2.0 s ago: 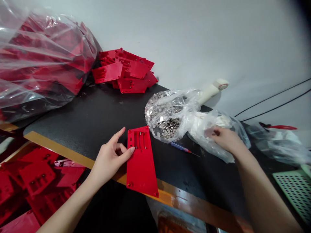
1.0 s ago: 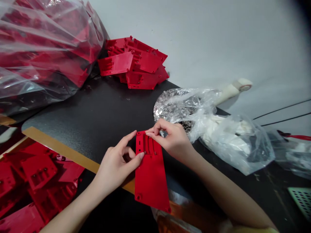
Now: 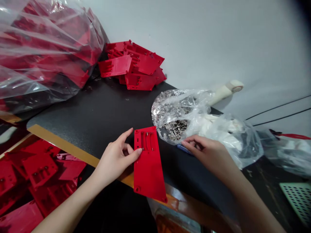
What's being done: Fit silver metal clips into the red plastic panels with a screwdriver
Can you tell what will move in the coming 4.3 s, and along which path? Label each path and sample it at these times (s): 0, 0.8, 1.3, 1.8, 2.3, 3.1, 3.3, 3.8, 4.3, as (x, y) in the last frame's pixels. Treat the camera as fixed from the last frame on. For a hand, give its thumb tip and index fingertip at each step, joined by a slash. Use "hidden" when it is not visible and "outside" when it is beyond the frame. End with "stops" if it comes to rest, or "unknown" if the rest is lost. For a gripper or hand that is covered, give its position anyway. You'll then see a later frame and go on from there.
red plastic panel: (148, 164) (162, 174) (158, 180) (155, 181) (158, 180) (160, 178) stops
purple-handled screwdriver: (185, 149) (243, 153) (174, 153) (171, 167) (181, 137) (173, 151) (171, 146) (173, 155) (162, 136)
left hand: (141, 148)/(132, 128) (142, 149)/(135, 134) (136, 160)/(137, 146) (137, 159)/(138, 145) (138, 157)/(136, 153) (142, 160)/(135, 175) stops
right hand: (182, 142)/(183, 143) (264, 129)/(264, 150) (170, 143)/(172, 154) (152, 150)/(161, 166) (182, 119)/(182, 132) (153, 140)/(169, 151) (150, 135)/(168, 148) (152, 140)/(167, 157) (155, 124)/(166, 130)

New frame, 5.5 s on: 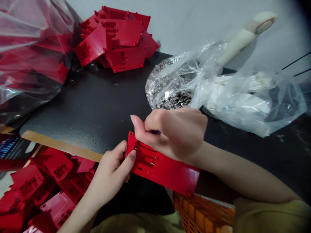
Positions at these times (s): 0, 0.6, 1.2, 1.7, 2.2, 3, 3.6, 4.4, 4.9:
purple-handled screwdriver: (155, 132) (147, 133) (139, 135) (139, 133) (151, 122) (153, 126) (153, 129) (155, 123) (156, 129)

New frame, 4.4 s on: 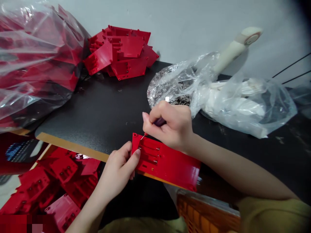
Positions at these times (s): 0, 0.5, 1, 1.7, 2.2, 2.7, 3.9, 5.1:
red plastic panel: (165, 162) (164, 162) (164, 162) (166, 162) (163, 154) (156, 154) (153, 157) (162, 151)
purple-handled screwdriver: (156, 124) (158, 128) (158, 130) (156, 125) (163, 122) (159, 138) (158, 143) (172, 115)
left hand: (140, 149)/(136, 160) (141, 149)/(137, 161) (140, 149)/(137, 162) (141, 150)/(137, 160) (139, 159)/(138, 171) (134, 152)/(133, 140) (136, 152)/(137, 144) (141, 156)/(135, 140)
right hand: (145, 117)/(150, 126) (150, 120)/(156, 130) (147, 123)/(154, 133) (142, 117)/(152, 123) (159, 112)/(168, 115) (158, 132)/(160, 132) (146, 141)/(156, 144) (157, 120)/(163, 126)

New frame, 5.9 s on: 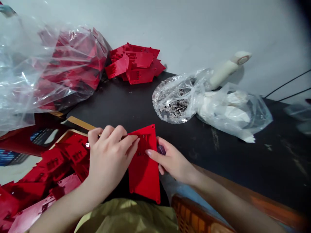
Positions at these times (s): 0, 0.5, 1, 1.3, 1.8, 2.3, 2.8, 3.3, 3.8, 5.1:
red plastic panel: (145, 164) (129, 172) (101, 197) (93, 218) (98, 200) (131, 156) (133, 137) (132, 137) (133, 135) (134, 134)
purple-handled screwdriver: (161, 150) (136, 188) (125, 184) (117, 200) (121, 184) (133, 141) (164, 124) (153, 143) (152, 146) (151, 151)
left hand: (137, 139)/(135, 141) (119, 162)/(106, 187) (98, 195)/(94, 201) (90, 211)/(84, 221) (93, 195)/(95, 194) (130, 151)/(131, 152) (129, 150)/(131, 149) (131, 152)/(134, 152) (134, 153)/(135, 151) (132, 148)/(134, 152)
right hand: (144, 150)/(146, 149) (120, 183)/(122, 178) (110, 190)/(113, 197) (98, 216)/(103, 223) (106, 200)/(112, 207) (135, 151)/(138, 152) (167, 98)/(156, 115) (153, 143)/(149, 139) (150, 149)/(148, 148) (146, 152)/(147, 154)

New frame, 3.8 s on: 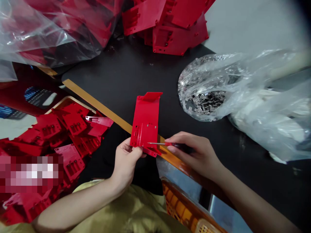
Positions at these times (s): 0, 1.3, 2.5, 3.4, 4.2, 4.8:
red plastic panel: (147, 123) (148, 122) (150, 124) (154, 122) (159, 110) (157, 112)
purple-handled screwdriver: (171, 144) (168, 149) (181, 144) (186, 145) (182, 140) (181, 141)
left hand: (145, 146)/(146, 144) (144, 141)/(144, 144) (135, 141)/(137, 156) (153, 148)/(155, 132) (162, 130)/(168, 118) (161, 135)/(161, 124)
right hand: (169, 148)/(165, 145) (161, 148)/(161, 150) (177, 146)/(175, 145) (179, 145)/(175, 144) (175, 139)/(173, 137) (175, 139)/(171, 139)

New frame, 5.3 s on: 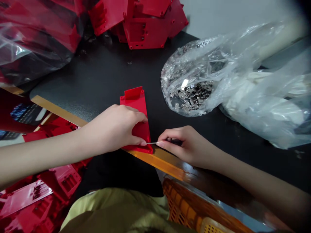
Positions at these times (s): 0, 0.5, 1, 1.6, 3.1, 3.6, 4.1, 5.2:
purple-handled screwdriver: (170, 141) (167, 140) (166, 143) (169, 141) (185, 133) (163, 135) (136, 138) (135, 141)
left hand: (144, 139)/(143, 126) (141, 137)/(146, 123) (139, 137)/(149, 121) (144, 141)/(146, 122) (125, 144)/(133, 150) (128, 144)/(132, 149) (125, 144)/(132, 149) (130, 144)/(131, 147)
right hand: (157, 143)/(157, 148) (157, 143)/(159, 148) (160, 144)/(156, 146) (158, 143)/(158, 148) (214, 86)/(208, 130) (141, 98)/(158, 144) (153, 114)/(149, 136) (139, 108)/(160, 149)

